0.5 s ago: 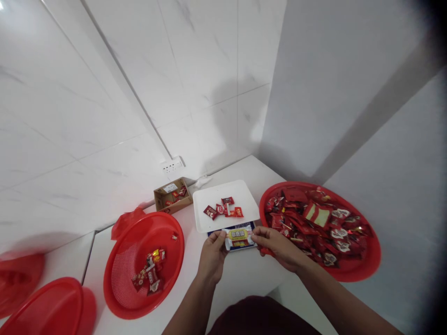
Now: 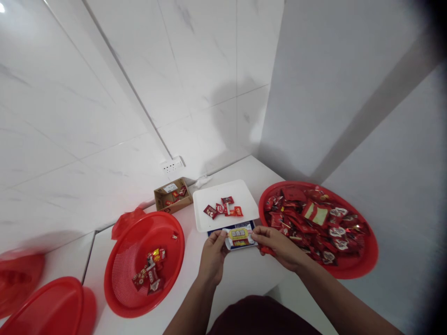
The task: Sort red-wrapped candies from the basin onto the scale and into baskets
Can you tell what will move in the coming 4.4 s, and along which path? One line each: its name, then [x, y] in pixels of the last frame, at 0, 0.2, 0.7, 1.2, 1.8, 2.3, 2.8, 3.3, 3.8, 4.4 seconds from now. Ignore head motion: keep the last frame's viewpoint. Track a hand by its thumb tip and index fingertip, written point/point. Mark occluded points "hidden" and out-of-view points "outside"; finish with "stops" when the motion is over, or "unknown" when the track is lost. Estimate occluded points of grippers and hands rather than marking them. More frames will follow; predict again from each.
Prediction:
left hand: [225, 230]/[227, 234] [226, 232]/[228, 235] [227, 235]/[230, 235] [226, 236]/[229, 235] [225, 234]/[225, 231] [225, 234]/[220, 227] stops

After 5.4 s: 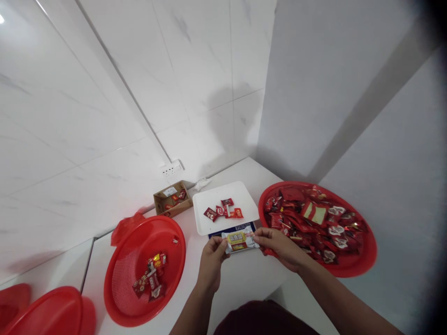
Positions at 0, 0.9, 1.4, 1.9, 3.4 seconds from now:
white and yellow snack packet: [237, 241] [216, 196] stops
bright red candy: [269, 252] [285, 232] [303, 239] hidden hidden
left hand: [226, 239]/[225, 244] [213, 232]/[211, 233] [231, 280]/[229, 277] [242, 287]/[239, 283] [193, 271]/[190, 261]
right hand: [252, 238]/[256, 242] [272, 231]/[271, 230] [302, 232]/[301, 227] [314, 239]/[311, 233] [282, 226]/[277, 221]

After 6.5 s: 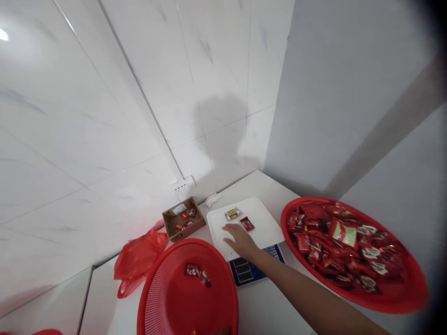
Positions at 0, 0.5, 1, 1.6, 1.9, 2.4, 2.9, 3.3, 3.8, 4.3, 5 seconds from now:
white and yellow snack packet: [233, 214] [233, 214] [234, 228] [248, 260] [247, 269] [246, 291] [247, 258] [238, 225] [229, 218] [214, 246] [190, 291]
right hand: [227, 241]/[222, 229] [223, 240]/[216, 228] [237, 233]/[232, 227] [251, 260]/[247, 255] [250, 276]/[248, 267] [252, 290]/[249, 287] [282, 274]/[276, 262] [335, 262]/[327, 251] [348, 273]/[339, 262] [342, 249]/[333, 239] [317, 272]/[304, 266]

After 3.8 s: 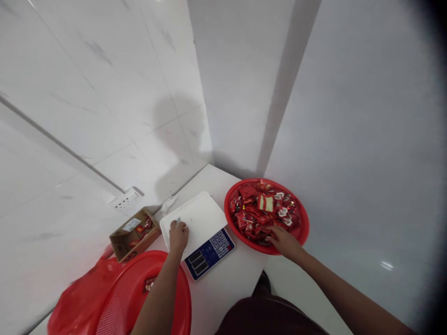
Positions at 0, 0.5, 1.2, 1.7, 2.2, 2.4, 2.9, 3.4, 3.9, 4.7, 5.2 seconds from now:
white and yellow snack packet: [178, 222] [167, 255] [148, 311] stops
square red packet with gold print: hidden hidden [233, 251] [199, 239] [186, 233] stops
dark red candy packet: hidden hidden hidden hidden hidden hidden hidden [221, 249] [204, 229] [200, 219] [200, 219]
dark red candy packet: hidden hidden hidden hidden hidden hidden hidden hidden [204, 241] [205, 232] [206, 224]
right hand: [269, 236]/[264, 229] [264, 219]/[259, 213] [234, 249]/[231, 247] [246, 238]/[242, 235] [263, 244]/[259, 228] [267, 238]/[260, 227] [269, 221]/[269, 219] [225, 252]/[220, 240] [205, 244]/[204, 234] [210, 242]/[209, 236] [265, 245]/[263, 243]

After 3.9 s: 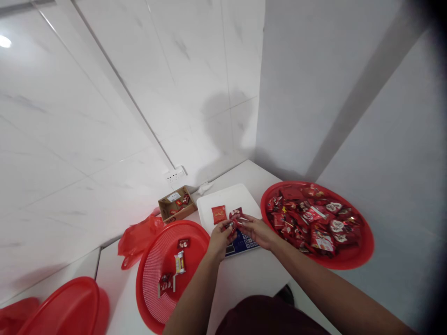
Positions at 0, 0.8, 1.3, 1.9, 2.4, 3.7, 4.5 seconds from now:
dark red candy packet: [236, 214] [232, 204] stops
dark red candy packet: [236, 223] [237, 216] [239, 210] stops
small orange-red candy: hidden hidden hidden hidden hidden [254, 236] [231, 218]
red packet with white logo: hidden hidden hidden hidden hidden [252, 268] [226, 275]
left hand: [235, 226]/[231, 222] [229, 237]/[225, 235] [224, 256]/[220, 253] [228, 255]/[226, 254] [230, 252]/[228, 250] [253, 264]/[249, 259] [226, 270]/[223, 269]
right hand: [240, 223]/[239, 216] [244, 223]/[243, 220] [302, 248]/[301, 245] [301, 245]/[299, 229] [306, 222]/[310, 218] [246, 239]/[249, 237] [232, 218]/[234, 217]

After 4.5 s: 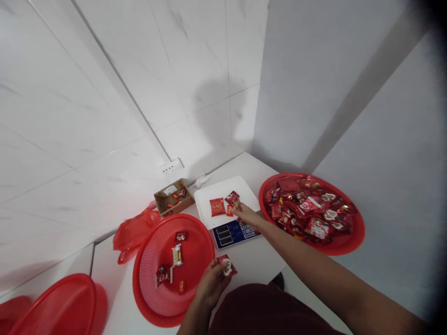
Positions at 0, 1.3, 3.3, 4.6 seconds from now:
red plastic basket: [174, 270] [174, 270] hidden [97, 293]
red plastic basket: [57, 307] [57, 307] [57, 307] [168, 261]
red packet with white logo: [226, 266] [279, 232] hidden hidden
left hand: [227, 262]/[224, 261] [230, 253]/[232, 269] unknown
right hand: [231, 211]/[233, 209] [274, 232]/[275, 231] [272, 230]/[269, 223] [258, 218]/[254, 212]

